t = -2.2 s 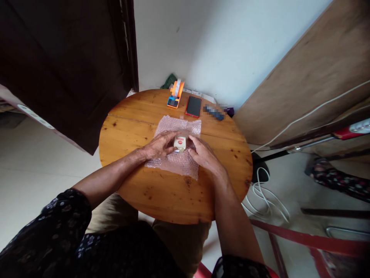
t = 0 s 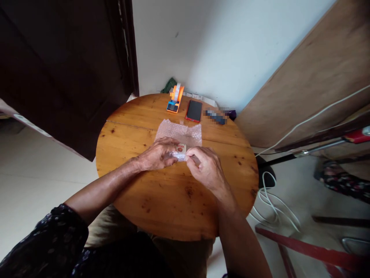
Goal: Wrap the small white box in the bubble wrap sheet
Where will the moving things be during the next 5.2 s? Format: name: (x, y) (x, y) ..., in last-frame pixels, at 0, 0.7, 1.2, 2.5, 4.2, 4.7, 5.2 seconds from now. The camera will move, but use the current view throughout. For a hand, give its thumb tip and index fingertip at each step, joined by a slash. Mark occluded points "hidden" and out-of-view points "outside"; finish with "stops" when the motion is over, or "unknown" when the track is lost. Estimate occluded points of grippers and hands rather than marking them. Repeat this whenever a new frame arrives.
left hand: (176, 160)/(180, 154) (180, 152)/(177, 148) (182, 151)/(171, 150) (181, 151)/(175, 146) (170, 147)/(170, 144) (163, 146)/(159, 147) (172, 148)/(168, 146)
right hand: (190, 157)/(188, 160) (189, 152)/(184, 146) (187, 149)/(185, 151) (178, 156)/(176, 155) (171, 155)/(171, 149) stops

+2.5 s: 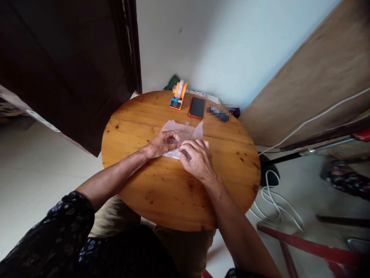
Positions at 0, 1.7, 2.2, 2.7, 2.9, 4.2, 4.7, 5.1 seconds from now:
pinkish bubble wrap sheet: (182, 139) (184, 139) (180, 139) (182, 139) (189, 139) (190, 144) (189, 144) (186, 142)
left hand: (183, 147)/(178, 142) (172, 143)/(172, 140) (166, 142)/(162, 143) (174, 144)/(170, 142) (176, 145)/(177, 145) (179, 153)/(186, 150) stops
right hand: (180, 151)/(179, 151) (174, 150)/(174, 145) (173, 151)/(174, 147) (173, 151)/(172, 146) (176, 151)/(175, 142) (196, 151)/(207, 138) (192, 146)/(198, 133) (186, 142)/(192, 133)

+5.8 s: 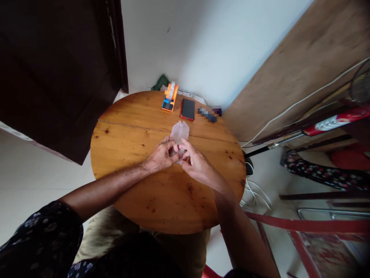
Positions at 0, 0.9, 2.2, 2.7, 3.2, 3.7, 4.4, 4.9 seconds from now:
pinkish bubble wrap sheet: (180, 141) (180, 144) (180, 144) (178, 157) (178, 157) (176, 156) stops
left hand: (179, 154)/(175, 153) (178, 157)/(182, 147) (178, 154)/(176, 144) (174, 157)/(178, 148) (172, 160)/(181, 148) (177, 153)/(175, 153) (179, 162)/(179, 149) (177, 156)/(174, 140)
right hand: (180, 161)/(177, 137) (184, 143)/(177, 134) (183, 138)/(184, 137) (181, 160)/(176, 156) (185, 160)/(176, 156) (179, 163)/(179, 143) (186, 149)/(184, 143) (178, 141)/(180, 135)

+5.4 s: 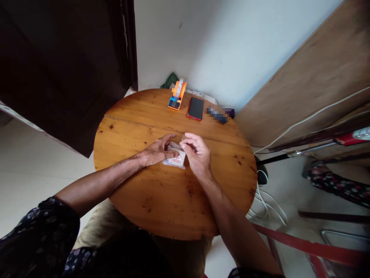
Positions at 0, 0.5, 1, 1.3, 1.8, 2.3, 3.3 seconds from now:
left hand: (179, 155)/(177, 136) (178, 149)/(177, 133) (174, 147)/(175, 133) (176, 147)/(176, 136) (175, 147)/(176, 137) (174, 140)/(173, 134) (165, 133)/(164, 125)
right hand: (181, 143)/(183, 135) (181, 147)/(177, 137) (182, 154)/(170, 150) (179, 159)/(167, 158) (185, 153)/(175, 146) (181, 154)/(185, 135) (184, 154)/(188, 130)

